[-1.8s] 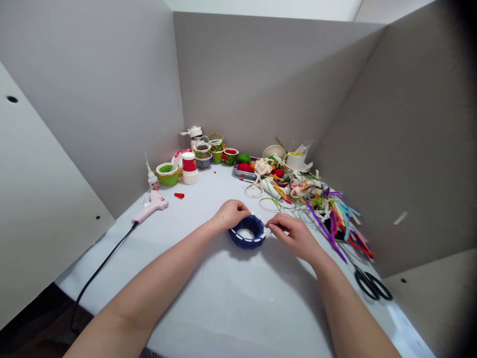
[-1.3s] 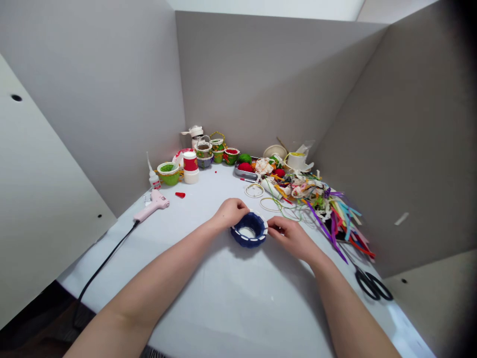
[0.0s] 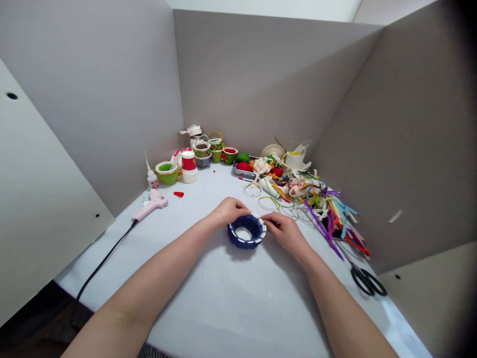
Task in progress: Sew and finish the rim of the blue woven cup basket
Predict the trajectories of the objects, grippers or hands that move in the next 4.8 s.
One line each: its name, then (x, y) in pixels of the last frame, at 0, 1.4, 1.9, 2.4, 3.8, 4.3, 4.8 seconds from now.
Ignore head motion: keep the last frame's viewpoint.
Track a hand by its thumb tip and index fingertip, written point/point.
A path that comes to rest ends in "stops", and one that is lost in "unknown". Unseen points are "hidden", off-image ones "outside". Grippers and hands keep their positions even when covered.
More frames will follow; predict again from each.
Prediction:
blue woven cup basket: (247, 231) (245, 233) (243, 231) (243, 233) (245, 236) (231, 219) (229, 217)
left hand: (250, 213)/(249, 215) (247, 212)/(247, 213) (252, 215)/(250, 217) (253, 216)/(250, 217) (257, 219)/(255, 221) (242, 203)/(238, 205) (238, 203)/(236, 205)
right hand: (265, 221)/(259, 222) (263, 227)/(259, 230) (267, 222)/(263, 223) (265, 225)/(261, 227) (264, 228)/(257, 231) (319, 239)/(319, 237) (361, 276)/(366, 284)

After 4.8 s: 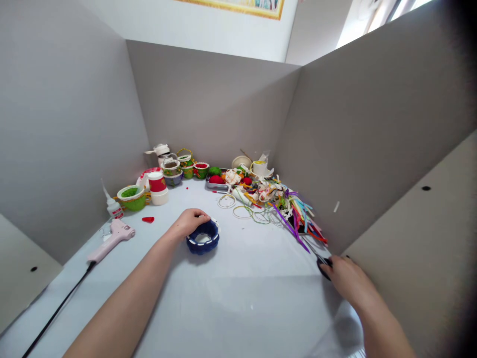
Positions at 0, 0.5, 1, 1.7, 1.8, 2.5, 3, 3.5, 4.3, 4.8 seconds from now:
black-handled scissors: (323, 263) (322, 280) (281, 244) (253, 207) (253, 208) (243, 214) (245, 216) (245, 216) stops
left hand: (211, 219)/(209, 221) (212, 219)/(210, 221) (212, 213)/(209, 219) (233, 199)/(226, 202) (233, 203)/(227, 203) (230, 204)/(227, 205) (224, 198)/(221, 200) (231, 210)/(227, 210) (237, 205)/(236, 209) (237, 207)/(237, 210)
right hand: (323, 264)/(329, 270) (322, 284)/(323, 279) (285, 247)/(275, 237) (254, 210)/(247, 209) (253, 210)/(247, 210) (239, 220)/(238, 219) (240, 219)/(240, 221) (240, 218)/(240, 222) (239, 223)/(240, 223) (238, 224)/(239, 225)

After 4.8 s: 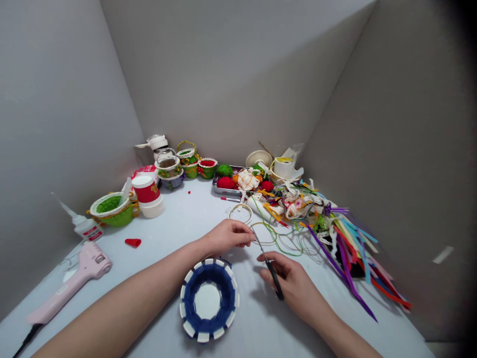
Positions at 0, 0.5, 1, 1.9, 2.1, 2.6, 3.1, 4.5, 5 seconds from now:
black-handled scissors: (270, 266) (277, 261) (249, 234) (241, 214) (242, 214) (244, 220) (244, 226) outside hidden
left hand: (257, 239)/(255, 241) (251, 236)/(253, 237) (245, 220)/(243, 225) (238, 216)/(244, 217) (240, 218)/(246, 220) (242, 220)/(242, 225) (243, 224)/(244, 229) unknown
right hand: (259, 271)/(258, 265) (266, 262)/(265, 253) (258, 225)/(242, 238) (248, 226)/(246, 228) (247, 227)/(246, 230) (254, 222)/(255, 216) (253, 210)/(255, 216) outside outside

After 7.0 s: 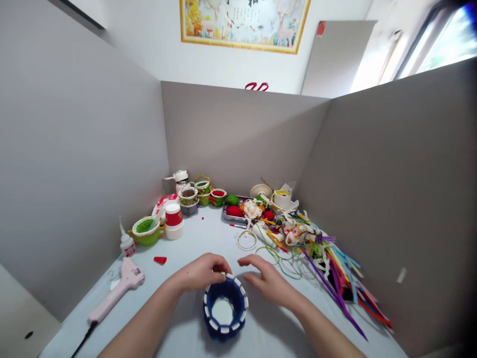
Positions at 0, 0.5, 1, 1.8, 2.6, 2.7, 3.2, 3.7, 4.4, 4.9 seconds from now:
blue woven cup basket: (225, 306) hidden hidden (228, 301) (228, 305) (227, 302) (226, 308) (226, 314) stops
red-handled scissors: (256, 87) (256, 87) (254, 76) (229, 244) stops
blue yarn strand: hidden hidden hidden hidden hidden hidden hidden (247, 282) (229, 272) (230, 277)
left hand: (225, 280)/(232, 279) (222, 276)/(229, 272) (213, 268)/(223, 261) (226, 283)/(232, 276) (228, 279)/(232, 273) (229, 279)/(233, 273) (227, 287)/(223, 284) (239, 287)/(237, 288) (247, 258)/(250, 259) (245, 260)/(242, 265)
right hand: (248, 275)/(240, 265) (257, 98)/(269, 70) (259, 70)/(257, 69) (239, 239)/(239, 237) (245, 284)/(240, 289) (247, 285)/(241, 289) (249, 293)/(242, 298) (259, 283)/(258, 289) (248, 265)/(246, 268) (247, 258)/(247, 263)

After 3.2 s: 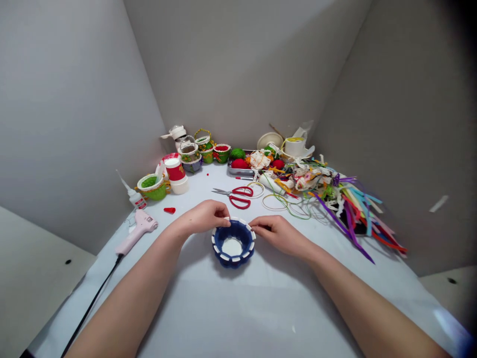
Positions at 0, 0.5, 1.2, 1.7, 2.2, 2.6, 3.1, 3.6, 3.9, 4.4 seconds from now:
red-handled scissors: (236, 196) (236, 196) (236, 196) (236, 196) (236, 196) (236, 196) (237, 193) (268, 213) (265, 216) (271, 210)
blue yarn strand: hidden (253, 222) (235, 215) stops
left hand: (232, 224)/(228, 224) (243, 224)/(242, 225) (251, 198)/(255, 202) (250, 203)/(248, 209) (250, 203)/(249, 208) (251, 202)/(249, 206) (244, 193)/(243, 197) (246, 197)/(244, 198) (247, 203)/(248, 201) (250, 200)/(248, 203)
right hand: (253, 229)/(247, 233) (264, 221)/(264, 226) (253, 207)/(251, 210) (252, 202)/(253, 206) (255, 197)/(252, 201) (253, 196)/(250, 202) (241, 197)/(246, 194) (262, 220)/(268, 209) (260, 220)/(268, 215) (265, 211)/(275, 212)

